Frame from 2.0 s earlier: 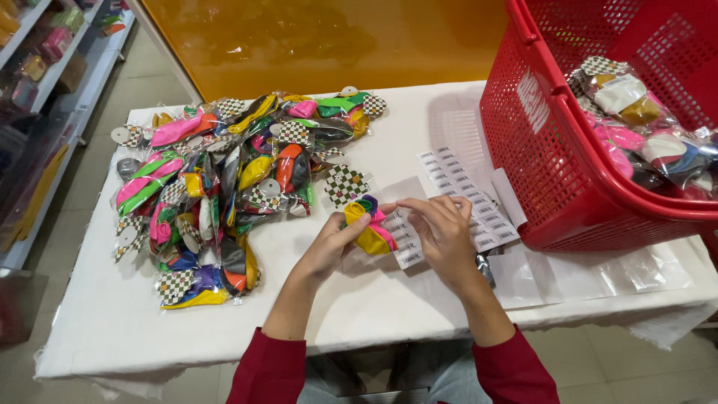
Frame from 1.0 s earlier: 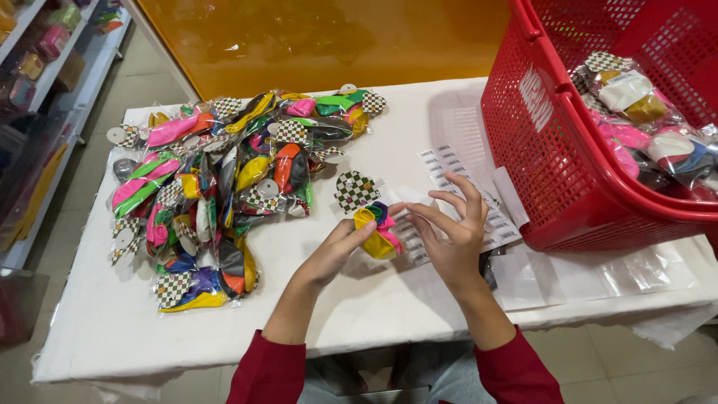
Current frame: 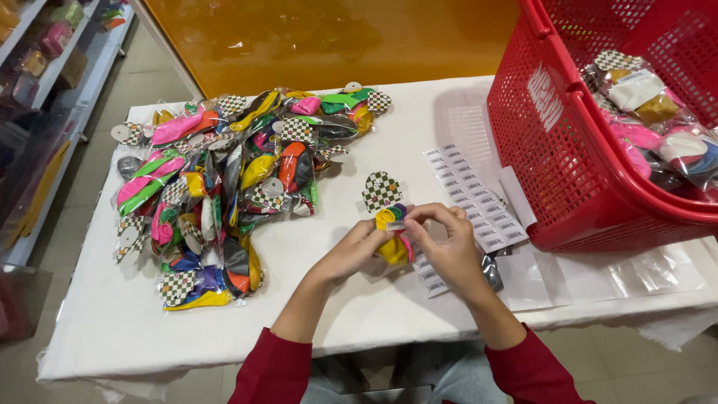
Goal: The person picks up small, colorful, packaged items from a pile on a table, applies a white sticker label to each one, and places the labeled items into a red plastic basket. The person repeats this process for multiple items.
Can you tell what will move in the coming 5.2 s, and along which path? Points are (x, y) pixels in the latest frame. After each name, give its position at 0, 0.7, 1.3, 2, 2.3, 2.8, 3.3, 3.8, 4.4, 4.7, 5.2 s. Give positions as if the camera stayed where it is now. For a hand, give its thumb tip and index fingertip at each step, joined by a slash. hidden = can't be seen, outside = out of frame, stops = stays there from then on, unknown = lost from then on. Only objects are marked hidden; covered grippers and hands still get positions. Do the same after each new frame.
yellow and pink balloon packet: (390, 230) (394, 235) (380, 215) (660, 164) stops
blue and yellow balloon packet: (201, 287) (201, 287) (201, 287) (201, 287) (201, 287) (201, 287) (201, 287) (206, 290) (205, 294) (197, 302) (164, 308)
short white barcode label sheet: (424, 264) (428, 274) (400, 189) (407, 204) (405, 230) (404, 228) (416, 224) (410, 234) (410, 237) stops
white barcode sticker: (395, 226) (397, 229) (380, 204) (669, 136) stops
left hand: (398, 230)/(396, 231) (400, 230)/(398, 253) (374, 198)/(384, 191) (360, 203)/(377, 180) (363, 208)/(387, 193) (356, 211)/(384, 198) (196, 311)/(165, 322) (197, 299)/(137, 300) (236, 308)/(178, 324) (208, 327)/(178, 325) (192, 330)/(154, 337)
right hand: (403, 224)/(406, 221) (402, 224)/(405, 223) (409, 237)/(415, 226) outside (422, 239)/(434, 197) (417, 219)/(429, 193) (430, 214)/(438, 193) (424, 220)/(429, 197) (421, 224)/(427, 200) stops

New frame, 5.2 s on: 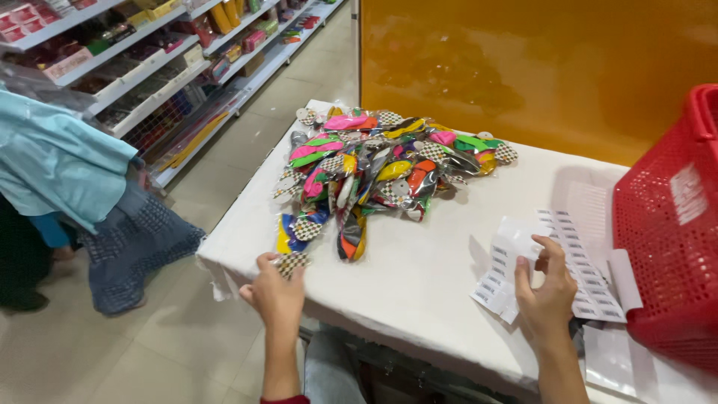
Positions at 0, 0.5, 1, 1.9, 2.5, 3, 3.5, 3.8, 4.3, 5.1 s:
blue and yellow balloon packet: (291, 244) (194, 230) (500, 259) (489, 253) hidden hidden (533, 235) (517, 234) (511, 253) (514, 267)
short white barcode label sheet: (507, 268) (517, 263) (566, 254) (523, 267) (501, 266) (484, 243) (459, 209) (461, 220) (477, 268) (486, 279)
white barcode sticker: hidden (508, 246) (572, 235) (514, 249) (501, 251) (541, 245) (533, 248) (528, 250) (521, 252) (511, 258)
left hand: (302, 268)/(277, 261) (176, 235)/(191, 236) (489, 207)/(493, 197) (490, 240)/(502, 241) (493, 243)/(469, 265) (473, 221)/(461, 236) (437, 193)/(446, 204) (453, 210)/(456, 226) (500, 245)/(494, 256) (513, 259)/(494, 268)
right hand: (524, 262)/(536, 241) (535, 256)/(552, 239) (603, 253)/(628, 244) (545, 252)/(544, 249) (511, 251)/(513, 251) (534, 257)/(542, 246) (540, 261)/(604, 242) (533, 261)/(601, 245) (531, 254)/(534, 255) (518, 256)/(522, 256)

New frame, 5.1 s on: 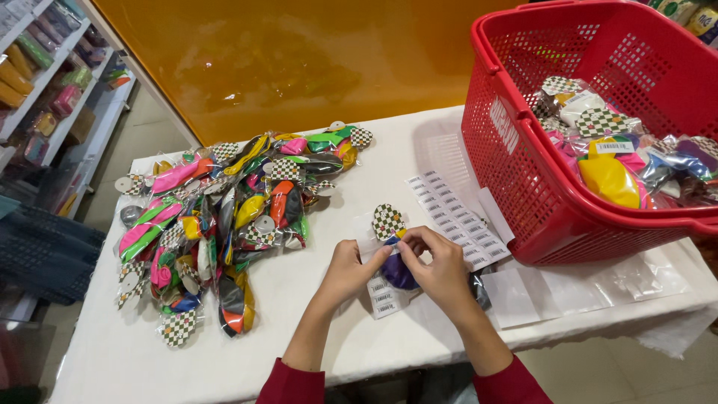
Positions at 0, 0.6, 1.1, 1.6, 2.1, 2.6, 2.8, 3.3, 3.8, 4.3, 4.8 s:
blue and yellow balloon packet: (397, 258) (390, 225) (645, 138) (671, 160) stops
orange and black balloon packet: (234, 301) (234, 301) (234, 301) (234, 301) (234, 301) (234, 301) (232, 298) (262, 312) (312, 294) (330, 233) (354, 234)
short white barcode label sheet: (379, 281) (355, 238) (356, 238) (361, 245) (368, 251) (379, 248) (379, 250) (381, 245) (393, 237) (402, 231) (400, 237)
white barcode sticker: (393, 248) (383, 222) (628, 129) hidden hidden hidden hidden hidden hidden (665, 142) (665, 142)
left hand: (395, 249)/(382, 266) (353, 219)/(355, 220) (350, 216)/(348, 218) (354, 218)/(356, 224) (349, 216)/(349, 240) (262, 285)/(250, 274) (252, 317)/(225, 313) (281, 313)/(232, 299) (318, 298)/(294, 255) (334, 225)/(325, 199) (350, 236)/(312, 197)
right hand: (398, 243)/(401, 241) (407, 240)/(418, 231) (651, 197)/(677, 165) (561, 234)/(555, 224) (385, 244)/(400, 207) (395, 244)/(400, 216) (396, 245)/(402, 215) (397, 244)/(402, 215) (411, 235)/(418, 212) (428, 230)/(429, 210) (424, 235)/(432, 223)

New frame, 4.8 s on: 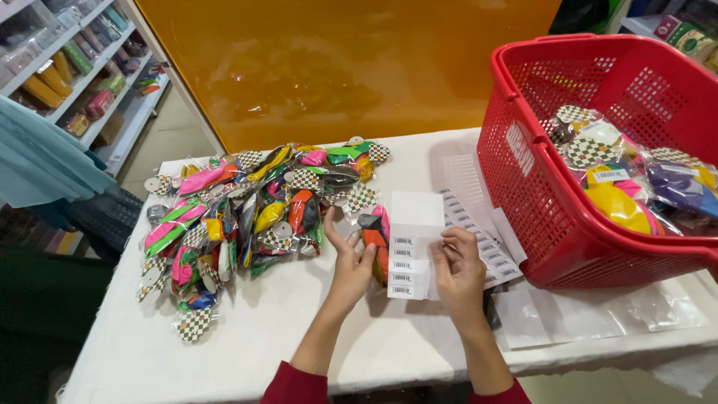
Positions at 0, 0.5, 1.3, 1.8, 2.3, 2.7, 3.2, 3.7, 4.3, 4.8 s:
orange and black balloon packet: (374, 238) (397, 222) (397, 222) (433, 232) (399, 258) (409, 273) (409, 274) (391, 248) (494, 205) (648, 159)
short white barcode label sheet: (415, 246) (391, 262) (377, 242) (347, 232) (365, 247) (377, 255) (379, 252) (360, 246) (360, 242) (365, 248)
white barcode sticker: (403, 240) (388, 253) hidden hidden hidden (407, 256) (405, 257) (385, 228) (512, 195) hidden
left hand: (366, 243)/(331, 203) (384, 248)/(393, 267) (365, 229)/(370, 239) (335, 219)/(343, 231) (383, 243)/(375, 271) (396, 250)/(386, 281) (411, 266)/(385, 284) (384, 235)/(375, 233) (356, 226)/(351, 225) (365, 231)/(363, 237)
right hand: (438, 245)/(447, 234) (398, 262)/(400, 253) (430, 246)/(451, 215) (447, 244)/(508, 223) (425, 250)/(449, 222) (416, 250)/(418, 253) (410, 254)/(415, 256) (404, 264)/(415, 249) (535, 243)/(552, 230) (669, 230)/(662, 219)

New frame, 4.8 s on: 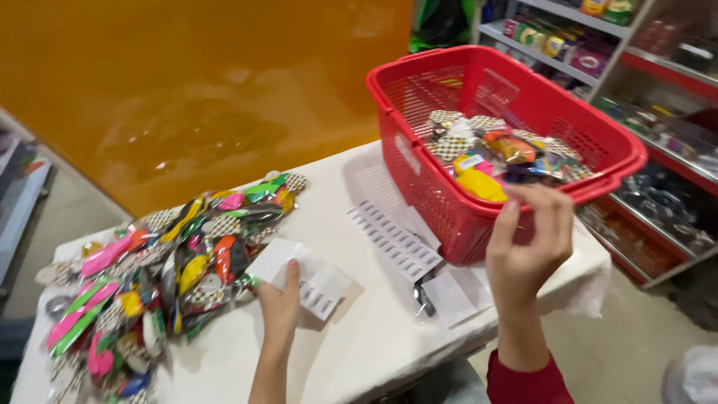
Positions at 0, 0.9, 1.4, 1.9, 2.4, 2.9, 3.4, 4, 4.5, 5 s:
pink, green and orange balloon packet: (111, 251) (111, 251) (111, 251) (111, 251) (131, 238) (97, 210) (309, 283) (328, 283) (337, 309) (337, 309)
short white barcode label sheet: (298, 277) (330, 267) (324, 271) (330, 278) (325, 276) (329, 274) (355, 250) (347, 259) (334, 265) (323, 264)
white barcode sticker: hidden (321, 280) (317, 285) (322, 290) (318, 288) (319, 286) (345, 262) (340, 268) (331, 273) (321, 284)
left hand: (294, 262)/(295, 267) (208, 298)/(186, 285) (13, 377)/(13, 381) (123, 256)/(92, 229) (132, 238)/(137, 241) (71, 214)/(76, 207) (274, 254)/(304, 252) (330, 266)/(277, 233) (327, 264)/(327, 290) (318, 265)/(326, 285)
right hand: (510, 199)/(504, 192) (347, 267)/(340, 252) (344, 268)/(334, 257) (343, 275)/(334, 264) (341, 273)/(332, 261) (344, 272)/(337, 259) (378, 251)/(372, 238) (368, 253)/(358, 250) (341, 271)/(338, 266) (332, 280)/(331, 278)

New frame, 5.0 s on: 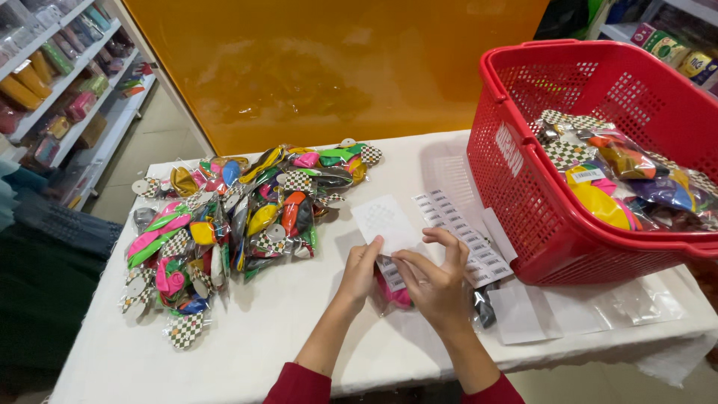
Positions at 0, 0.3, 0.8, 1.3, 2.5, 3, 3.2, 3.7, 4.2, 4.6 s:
pink, green and orange balloon packet: (392, 286) (396, 272) (388, 233) (409, 262) (390, 251) outside (666, 157) (645, 170) stops
short white barcode label sheet: (387, 240) (368, 228) (342, 223) (375, 244) (353, 228) (363, 241) (371, 249) (375, 249) (427, 242) (434, 240)
white barcode sticker: (385, 259) (390, 258) (399, 256) (407, 253) (389, 240) outside (670, 140) (664, 141) (658, 143) (654, 144)
left hand: (379, 240)/(382, 262) (356, 219)/(357, 233) (347, 233)/(358, 248) (391, 249)/(388, 272) (376, 235)/(376, 242) (370, 230)/(373, 241) (373, 231)/(373, 252) (384, 242)/(379, 241) (365, 223)/(364, 204) (377, 162)/(370, 139)
right hand: (396, 258)/(396, 256) (400, 262)/(442, 215) (413, 255)/(457, 226) (419, 248)/(420, 248) (399, 257)/(405, 247) (700, 161)/outside (693, 155)/outside (389, 248)/(409, 213) (437, 249)/(455, 238) (442, 255)/(458, 250)

